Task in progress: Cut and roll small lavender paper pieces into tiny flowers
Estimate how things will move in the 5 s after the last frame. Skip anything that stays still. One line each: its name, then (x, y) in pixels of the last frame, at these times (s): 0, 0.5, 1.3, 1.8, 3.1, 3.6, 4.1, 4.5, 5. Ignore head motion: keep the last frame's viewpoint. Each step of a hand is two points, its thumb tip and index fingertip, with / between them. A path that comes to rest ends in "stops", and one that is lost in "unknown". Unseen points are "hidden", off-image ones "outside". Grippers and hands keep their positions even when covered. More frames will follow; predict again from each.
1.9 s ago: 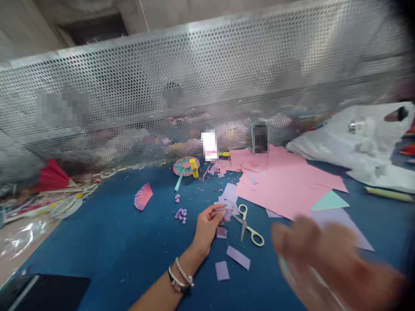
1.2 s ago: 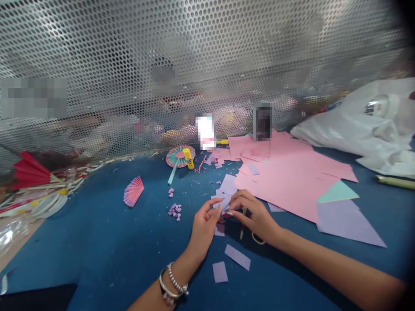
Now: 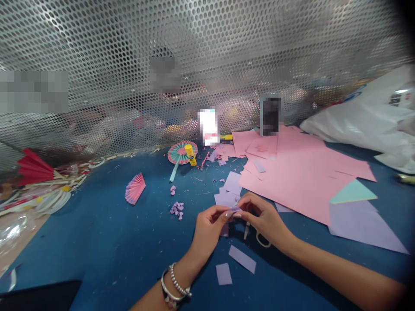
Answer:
small lavender paper piece: (233, 210) (232, 207) (233, 211) (233, 214) (225, 215) (234, 215) (234, 214) (234, 217) (234, 222)
left hand: (232, 211)/(234, 212) (234, 215)/(233, 205) (234, 215)/(236, 215) (234, 216)/(239, 218) (223, 208)/(220, 224) (228, 209)/(233, 223) (232, 211)/(237, 225) (235, 217)/(239, 226) (232, 218)/(232, 236)
right hand: (236, 211)/(239, 210) (238, 207)/(238, 211) (237, 209)/(236, 213) (236, 210)/(236, 217) (239, 225)/(237, 211) (246, 215)/(241, 218) (241, 216)/(238, 218) (236, 217)/(237, 219) (235, 223)/(235, 226)

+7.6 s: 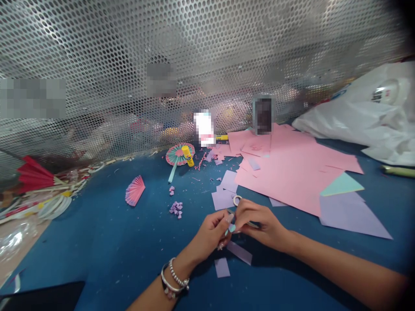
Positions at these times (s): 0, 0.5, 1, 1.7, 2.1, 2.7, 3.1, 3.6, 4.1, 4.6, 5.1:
small lavender paper piece: (232, 223) (233, 220) (232, 220) (229, 212) (230, 212) (231, 215) (232, 216) (224, 209) (213, 200) (211, 198) (213, 195)
scissors with cream handles: (241, 217) (241, 217) (241, 217) (241, 217) (241, 217) (241, 217) (241, 217) (241, 219) (243, 212) (240, 199) (245, 191)
left hand: (231, 215)/(228, 231) (231, 214)/(232, 229) (233, 215)/(231, 230) (227, 215)/(231, 230) (234, 218)/(236, 221) (232, 222)/(236, 228) (238, 220)/(243, 227) (222, 209)/(230, 215) (213, 201)/(213, 197) (210, 199)/(213, 200) (210, 198)/(212, 197)
right hand: (238, 228)/(236, 232) (243, 220)/(236, 224) (240, 222)/(234, 228) (231, 212)/(229, 212) (232, 211)/(235, 217) (233, 211)/(237, 221) (235, 211)/(240, 220) (246, 217)/(235, 211) (262, 214)/(247, 210) (260, 204)/(241, 198) (247, 200)/(240, 198)

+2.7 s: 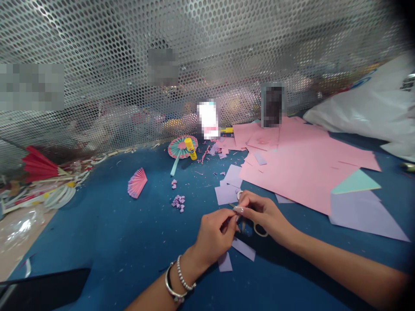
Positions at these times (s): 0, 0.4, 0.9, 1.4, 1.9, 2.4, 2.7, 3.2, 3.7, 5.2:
small lavender paper piece: (235, 212) (237, 212) (228, 205) (217, 195) (215, 192) (216, 190) (216, 191) (219, 194) (220, 194) (238, 215)
scissors with cream handles: (248, 217) (248, 217) (248, 217) (248, 209) (246, 195) (252, 188) (248, 200) (243, 218) (242, 217) (258, 233)
left hand: (237, 218)/(240, 224) (244, 217)/(247, 224) (226, 204)/(234, 211) (216, 196)/(217, 192) (214, 194)/(217, 195) (214, 193)/(216, 192) (215, 194)/(216, 191) (219, 196)/(223, 195) (218, 197)/(223, 196) (241, 219)/(247, 218)
right hand: (238, 207)/(242, 217) (241, 207)/(245, 216) (252, 214)/(240, 207) (267, 211)/(251, 206) (267, 200)/(246, 194) (253, 196)/(245, 193) (246, 211)/(244, 204) (245, 236)/(240, 226) (246, 230)/(240, 226) (253, 260)/(262, 252)

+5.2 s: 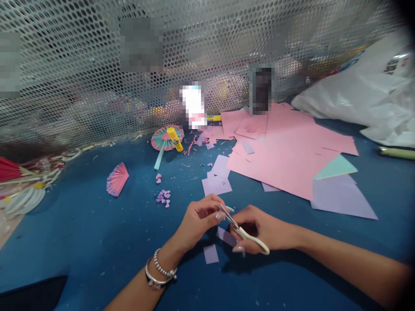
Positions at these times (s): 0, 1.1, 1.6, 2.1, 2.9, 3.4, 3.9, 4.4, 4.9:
small lavender paper piece: (222, 210) (229, 222) (228, 221) (228, 221) (228, 218) (227, 213) (227, 215) (225, 215) (223, 213)
scissors with cream handles: (241, 231) (248, 238) (245, 235) (246, 236) (246, 234) (245, 229) (241, 229) stops
left hand: (225, 215)/(232, 213) (239, 229)/(237, 227) (237, 227)/(235, 223) (237, 228)/(235, 226) (233, 220)/(239, 224) (232, 222)/(228, 207) (228, 216)/(226, 229) (224, 215)/(224, 231) (221, 212)/(221, 230)
right hand: (236, 256)/(246, 245) (238, 253)/(251, 253) (241, 245)/(250, 250) (240, 246)/(250, 251) (242, 246)/(254, 250) (240, 240)/(250, 247) (237, 238)/(244, 246) (238, 240)/(248, 247) (236, 239)/(248, 247)

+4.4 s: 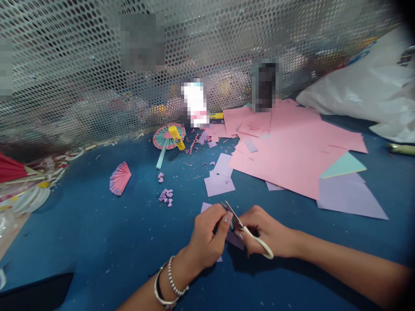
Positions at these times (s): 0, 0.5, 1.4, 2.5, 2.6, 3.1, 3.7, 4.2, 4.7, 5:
small lavender paper piece: (229, 214) (227, 212) (225, 217) (222, 217) (221, 215) (221, 214) (221, 213) (219, 216) (221, 213) (229, 215)
scissors with cream handles: (245, 229) (244, 229) (242, 235) (242, 231) (243, 237) (241, 239) (240, 235) (241, 208) (230, 212) (233, 212)
left hand: (228, 215)/(228, 231) (225, 212)/(224, 230) (220, 216)/(223, 230) (217, 216)/(220, 227) (215, 215)/(219, 227) (216, 215)/(219, 226) (217, 215)/(220, 226) (213, 216)/(219, 226) (215, 214)/(221, 221) (225, 216)/(229, 225)
right hand: (242, 240)/(252, 247) (240, 239)/(252, 247) (239, 246)/(249, 249) (239, 243)/(249, 249) (237, 248)/(251, 252) (236, 246)/(248, 249) (236, 242)/(247, 250) (238, 215)/(228, 185) (237, 222)/(224, 197) (242, 217)/(240, 219)

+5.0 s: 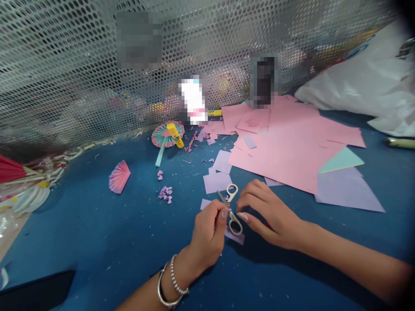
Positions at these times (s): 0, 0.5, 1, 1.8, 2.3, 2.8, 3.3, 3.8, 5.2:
small lavender paper piece: (228, 210) (235, 212) (234, 208) (232, 204) (220, 195) (210, 187) (208, 186) (210, 189) (205, 198)
scissors with cream handles: (230, 208) (230, 208) (230, 208) (230, 208) (230, 210) (238, 205) (242, 190) (236, 204) (227, 220)
left hand: (224, 211)/(228, 220) (234, 216)/(237, 224) (231, 212)/(235, 221) (230, 204)/(235, 215) (219, 194)/(221, 202) (207, 186)/(208, 186) (207, 186)/(210, 188) (210, 188)/(211, 189) (202, 195)/(206, 209)
right hand: (241, 212)/(239, 214) (238, 208)/(244, 224) (239, 205)/(242, 216) (241, 207)/(235, 207) (236, 214)/(229, 198) (256, 201)/(235, 194) (239, 197)/(236, 195) (230, 212)/(231, 213) (233, 229)/(235, 235)

